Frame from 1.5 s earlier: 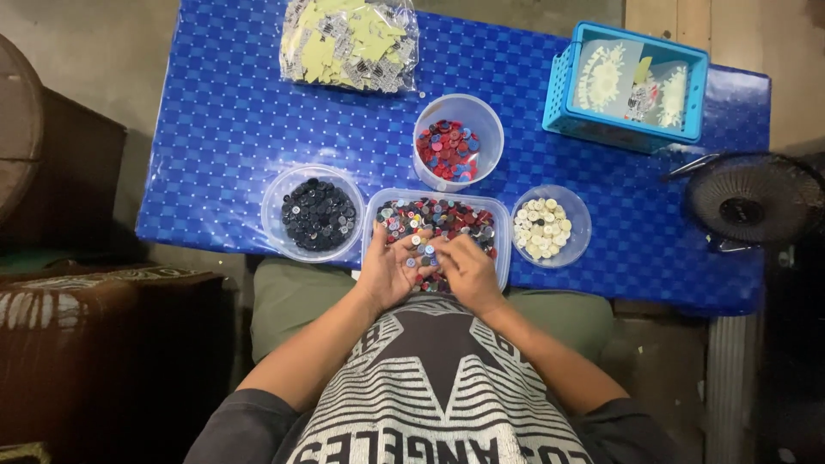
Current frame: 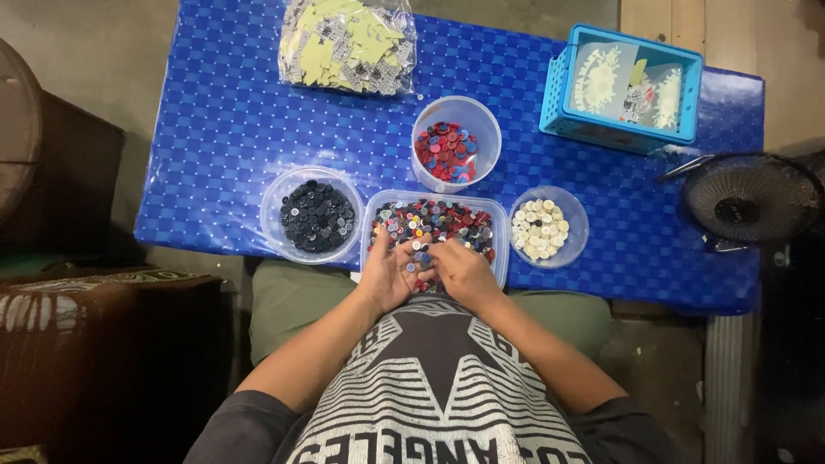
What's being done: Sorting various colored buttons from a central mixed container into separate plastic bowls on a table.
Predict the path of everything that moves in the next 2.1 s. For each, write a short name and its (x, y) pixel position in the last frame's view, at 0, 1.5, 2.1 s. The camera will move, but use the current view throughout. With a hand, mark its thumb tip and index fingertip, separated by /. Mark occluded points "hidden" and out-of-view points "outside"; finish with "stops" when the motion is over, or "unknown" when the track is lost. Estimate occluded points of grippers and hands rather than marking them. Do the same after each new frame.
left hand: (379, 229)/(429, 239) (373, 224)/(424, 236) (420, 270)/(415, 267)
right hand: (434, 257)/(427, 255) (453, 220)/(451, 205) (451, 290)/(445, 289)

